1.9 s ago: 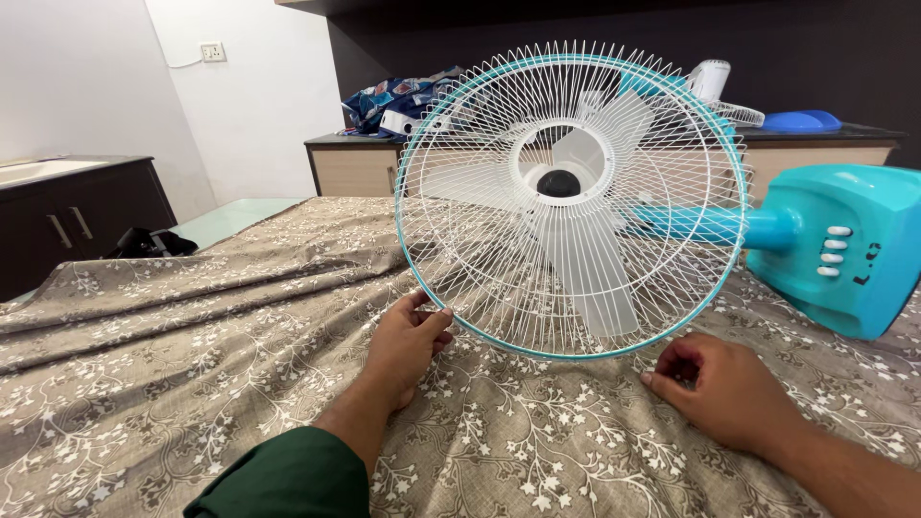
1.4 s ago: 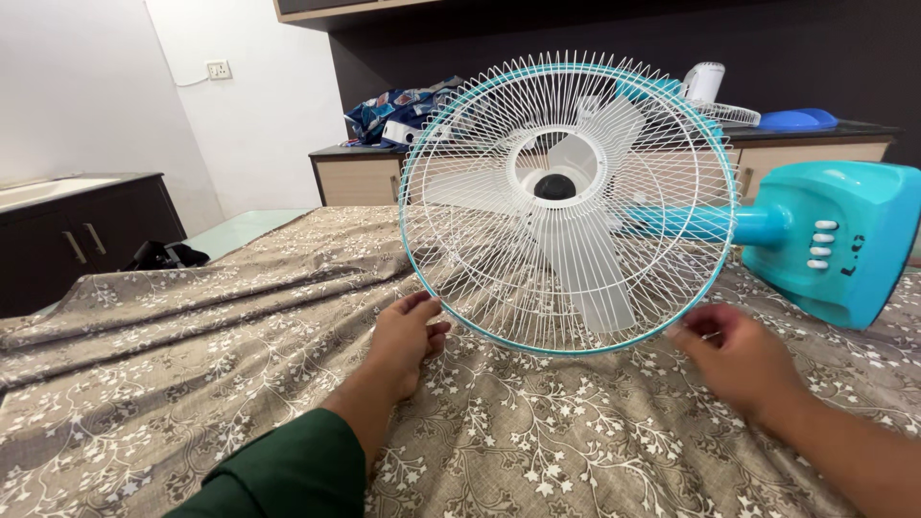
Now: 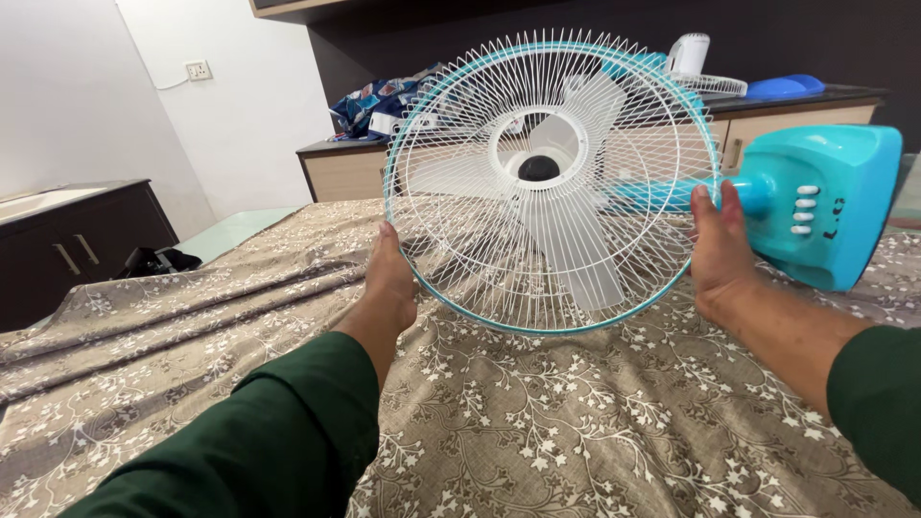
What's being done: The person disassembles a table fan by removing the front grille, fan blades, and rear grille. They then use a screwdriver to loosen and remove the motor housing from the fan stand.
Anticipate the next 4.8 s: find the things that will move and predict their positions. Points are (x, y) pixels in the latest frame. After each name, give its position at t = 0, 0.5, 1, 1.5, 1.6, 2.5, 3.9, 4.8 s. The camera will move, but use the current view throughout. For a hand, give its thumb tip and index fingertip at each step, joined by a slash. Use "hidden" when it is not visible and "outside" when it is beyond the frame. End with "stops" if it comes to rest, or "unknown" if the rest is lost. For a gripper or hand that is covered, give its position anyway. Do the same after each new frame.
teal-rimmed front fan grille: (541, 152) (545, 158) (548, 152) (503, 131) (484, 134) (34, 122) (162, 320) (187, 316)
left hand: (383, 222)/(383, 229) (394, 221)/(383, 214) (389, 205)/(385, 205) (348, 207)/(341, 206) (325, 212)/(322, 211) outside (257, 355)/(210, 348) (435, 283)/(443, 277)
right hand: (703, 193)/(724, 186) (696, 206)/(725, 196) (714, 191)/(734, 180) (682, 169)/(717, 141) (660, 173)/(695, 137) (408, 357)/(420, 300) (503, 406)/(501, 375) (673, 269)/(707, 275)

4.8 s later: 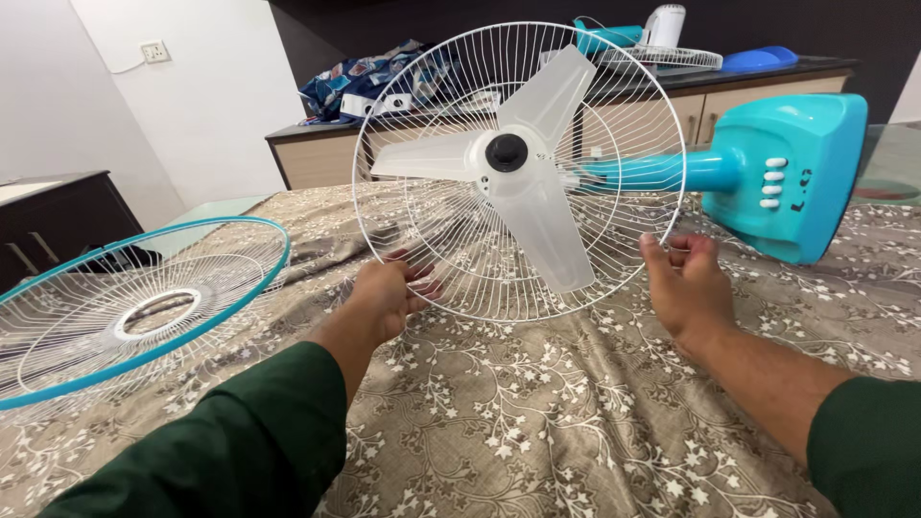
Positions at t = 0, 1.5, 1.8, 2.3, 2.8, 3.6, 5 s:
black blade cap: (505, 152) (505, 152) (523, 162) stops
left hand: (405, 266)/(414, 260) (475, 224)/(449, 169) (507, 260)/(483, 177) (508, 268)/(484, 187) (476, 236)/(445, 156) (516, 292)/(463, 224) (515, 220)/(493, 184)
right hand: (643, 241)/(677, 246) (551, 209)/(571, 180) (501, 168)/(552, 164) (495, 165)/(548, 172) (499, 170)/(544, 175) (496, 162)/(544, 175) (498, 163)/(550, 190)

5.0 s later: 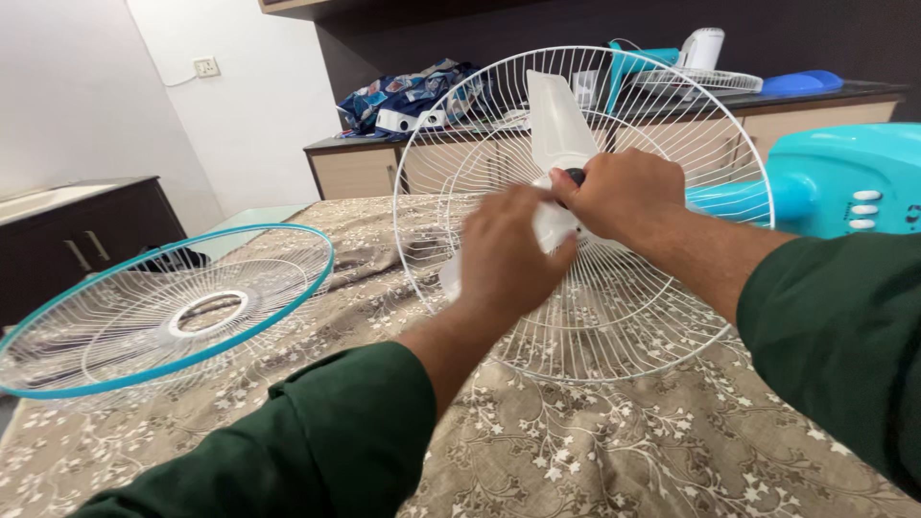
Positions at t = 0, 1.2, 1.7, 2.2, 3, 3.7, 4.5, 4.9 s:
black blade cap: (574, 178) (576, 181) (572, 178) (572, 179) (585, 181) (833, 249) (846, 338) (846, 338)
left hand: (572, 239)/(552, 203) (541, 331)/(501, 271) (537, 328)/(499, 269) (535, 329)/(500, 271) (536, 328)/(501, 271) (534, 328)/(497, 270) (549, 235)/(499, 210) (561, 183)/(565, 205)
right hand: (554, 181)/(604, 209) (563, 199)/(578, 151) (569, 206)/(607, 204) (571, 206)/(611, 187) (579, 192)/(608, 170) (822, 239)/(847, 248) (635, 227)/(640, 254) (595, 170)/(561, 193)

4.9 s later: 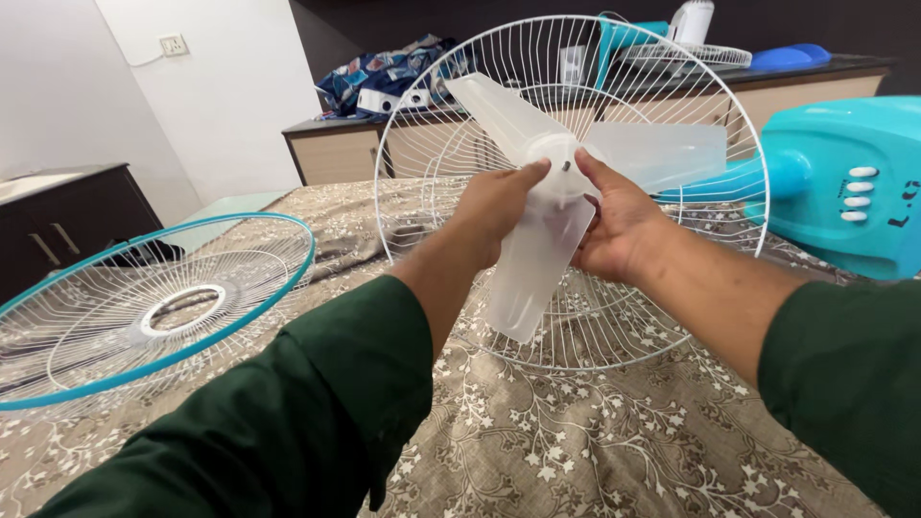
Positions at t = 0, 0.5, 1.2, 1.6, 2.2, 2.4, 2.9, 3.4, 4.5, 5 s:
translucent three-blade fan propeller: (560, 168) (557, 165) (554, 130) (540, 118) (176, 242) (191, 300) (210, 297) stops
left hand: (544, 163)/(549, 187) (554, 153)/(564, 178) (551, 174)/(547, 198) (501, 250)/(509, 276) (253, 273)/(265, 281) (275, 285)/(292, 293) (426, 260)/(426, 279) (444, 305)/(438, 251) (434, 306)/(440, 251) (439, 301)/(439, 249)
right hand: (580, 149)/(544, 175) (561, 155)/(529, 177) (574, 150)/(558, 166) (555, 115)/(535, 130) (472, 386)/(487, 343) (471, 389)/(486, 342) (478, 348)/(499, 329) (559, 234)/(585, 178) (567, 212)/(575, 178) (527, 202)/(579, 187)

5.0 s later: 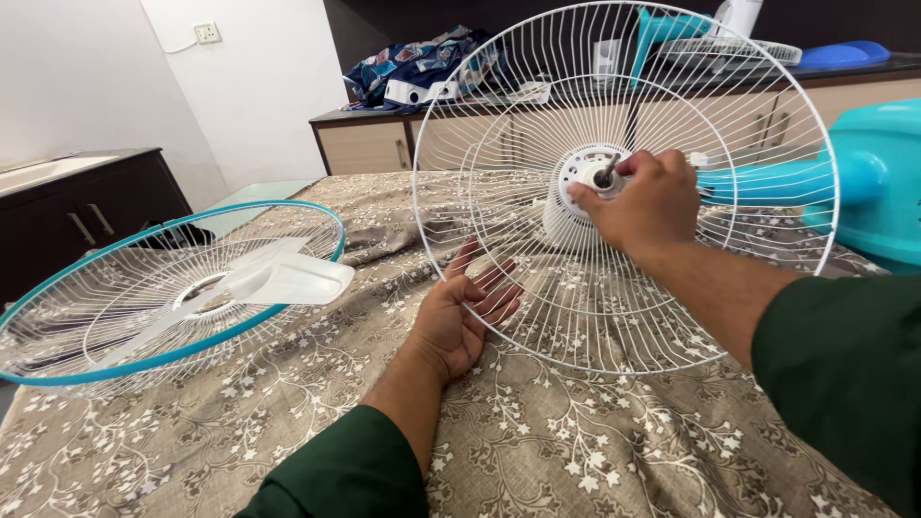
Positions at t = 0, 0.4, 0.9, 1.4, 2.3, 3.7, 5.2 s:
right hand: (572, 195)/(628, 180) (573, 190)/(622, 171) (598, 212)/(590, 174) (620, 207)/(629, 165) (593, 208)/(632, 171) (603, 209)/(591, 169) (623, 176)/(633, 144)

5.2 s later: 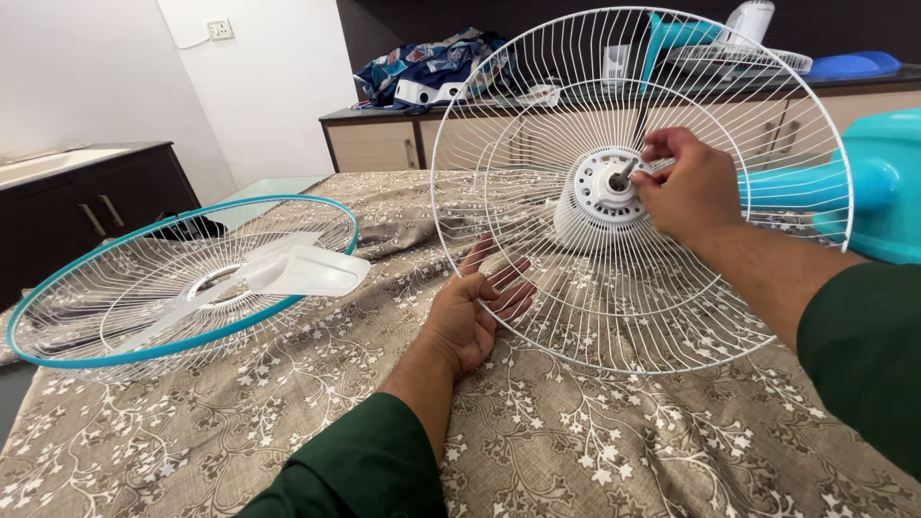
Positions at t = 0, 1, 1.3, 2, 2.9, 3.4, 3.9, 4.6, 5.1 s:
right hand: (636, 177)/(646, 145) (608, 202)/(630, 157) (600, 212)/(616, 175) (628, 203)/(618, 172) (631, 200)/(612, 149) (604, 211)/(607, 169) (615, 212)/(609, 174) (619, 203)/(615, 164) (619, 218)/(610, 175)

